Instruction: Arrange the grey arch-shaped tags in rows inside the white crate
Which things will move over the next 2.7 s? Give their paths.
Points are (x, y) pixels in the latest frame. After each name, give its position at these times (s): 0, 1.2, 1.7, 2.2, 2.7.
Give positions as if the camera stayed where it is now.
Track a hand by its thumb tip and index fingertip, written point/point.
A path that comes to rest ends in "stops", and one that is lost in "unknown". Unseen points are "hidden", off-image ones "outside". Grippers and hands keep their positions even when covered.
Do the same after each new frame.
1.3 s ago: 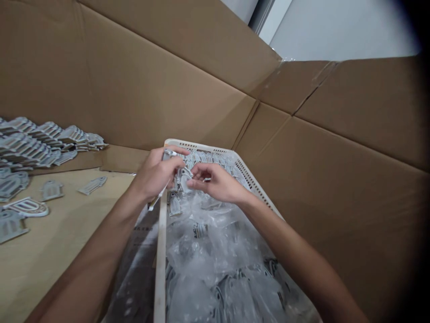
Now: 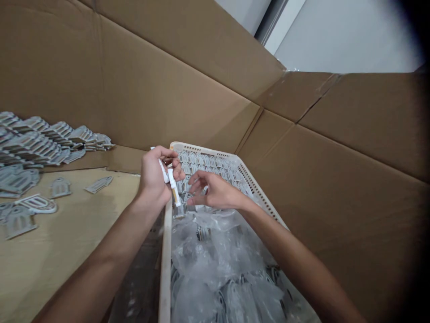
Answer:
small bunch of grey arch tags: (169, 178) (192, 178) (184, 175) (200, 168) (208, 172)
grey arch-shaped tag: hidden (207, 185) (202, 200) (201, 206) (201, 206)
left hand: (174, 153)/(169, 156) (199, 167)/(199, 169) (187, 158)/(190, 165) (201, 169)/(195, 165) (215, 181)/(200, 186)
right hand: (186, 206)/(189, 190) (201, 191)/(212, 193) (202, 199)/(205, 193) (200, 190)/(203, 183) (212, 176)/(214, 178)

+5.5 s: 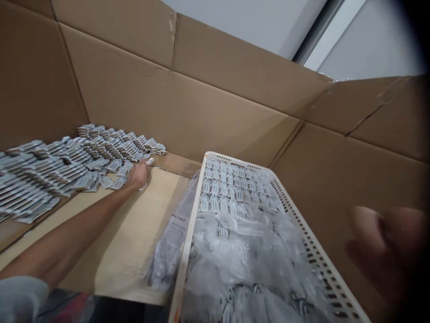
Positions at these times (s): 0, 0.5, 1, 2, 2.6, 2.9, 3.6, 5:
handful of grey arch tags: (146, 167) (151, 169) (153, 171) (204, 177) (209, 178) (208, 187) (208, 195) (211, 193)
grey arch-shaped tag: hidden hidden hidden (220, 179) (248, 198) (246, 208) hidden (247, 205)
grey arch-shaped tag: hidden hidden hidden (224, 157) (227, 158) (230, 171) (236, 177) (256, 209)
left hand: (152, 172)/(147, 168) (156, 173)/(153, 168) (159, 174)/(154, 171) (222, 162)/(213, 174) (224, 161)/(220, 177) (225, 174)/(220, 187) (234, 178)/(226, 191) (221, 181)/(224, 180)

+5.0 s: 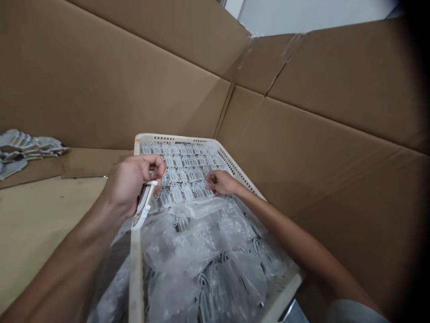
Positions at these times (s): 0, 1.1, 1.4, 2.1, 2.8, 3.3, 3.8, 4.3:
handful of grey arch tags: (144, 203) (161, 198) (167, 190) (178, 182) (195, 177) (225, 180) (224, 184) hidden
grey arch-shaped tag: hidden (214, 164) (222, 171) (217, 185) stops
clear plastic sheet: (198, 244) (198, 244) (198, 244) (198, 244) (198, 244) (217, 232) (219, 234) (213, 235)
left hand: (155, 180)/(161, 177) (171, 180)/(185, 173) (168, 188)/(181, 169) (184, 181)/(179, 167) (200, 178)/(193, 170) (209, 224)/(209, 214) (203, 246)/(204, 234) (190, 219)/(189, 224)
right hand: (207, 187)/(208, 183) (210, 165)/(216, 172) (222, 166)/(223, 168) (216, 184)/(217, 183) (196, 185)/(196, 180) (225, 179)/(226, 176) (223, 185)/(227, 186) (215, 178)/(218, 182)

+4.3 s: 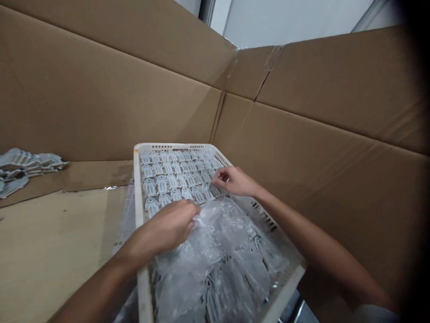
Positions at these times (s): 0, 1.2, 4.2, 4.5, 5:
clear plastic sheet: (215, 238) (208, 284) (203, 267) stops
fanned bunch of grey arch tags: hidden hidden outside (122, 189) (158, 175)
left hand: (191, 222)/(191, 227) (178, 190)/(176, 188) outside (118, 185)/(120, 164) (165, 168)/(151, 164)
right hand: (213, 181)/(216, 185) (224, 271)/(225, 264) (197, 295)/(202, 296) (166, 205)/(170, 197) (166, 185)/(177, 192)

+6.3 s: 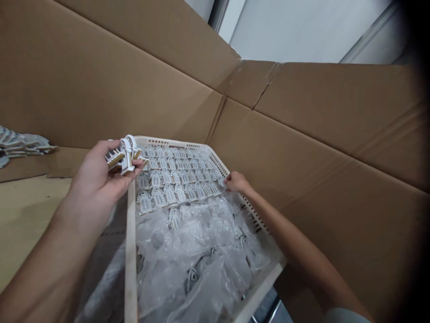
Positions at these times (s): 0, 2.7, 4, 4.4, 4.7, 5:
fanned bunch of grey arch tags: (126, 155) (122, 156) (137, 158) (126, 156) (121, 155) (140, 162)
grey arch-shaped tag: (224, 183) (217, 189) stops
grey arch-shaped tag: hidden hidden (155, 160) (163, 179) (170, 212) (163, 225)
left hand: (124, 147)/(118, 143) (134, 150)/(119, 147) (155, 155)/(135, 148) (140, 151)/(128, 149) (137, 149)/(124, 147) (149, 154)/(141, 154)
right hand: (224, 184)/(224, 185) (145, 227)/(157, 216) (151, 165)/(162, 172) (155, 191)/(171, 192) (167, 214)/(177, 204) (162, 228)/(170, 220)

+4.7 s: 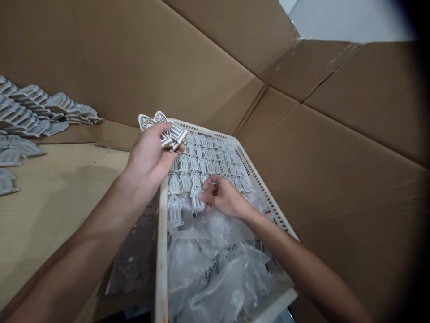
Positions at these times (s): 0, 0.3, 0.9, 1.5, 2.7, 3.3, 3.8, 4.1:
fanned bunch of grey arch tags: (163, 132) (179, 142) (196, 149) (199, 158) (183, 146) stops
grey arch-shaped tag: (198, 196) (189, 207) stops
grey arch-shaped tag: hidden hidden hidden (218, 153) (217, 189) (216, 194) (206, 205) (203, 204)
left hand: (178, 128)/(167, 124) (188, 135)/(181, 134) (210, 145)/(212, 147) (204, 148)/(206, 145) (185, 136)/(185, 130) stops
right hand: (194, 199)/(204, 191) (187, 209)/(195, 204) (203, 165)/(202, 155) (216, 154)/(219, 166) (214, 186)/(220, 189) (214, 191)/(223, 193) (202, 202)/(210, 201) (201, 199)/(206, 195)

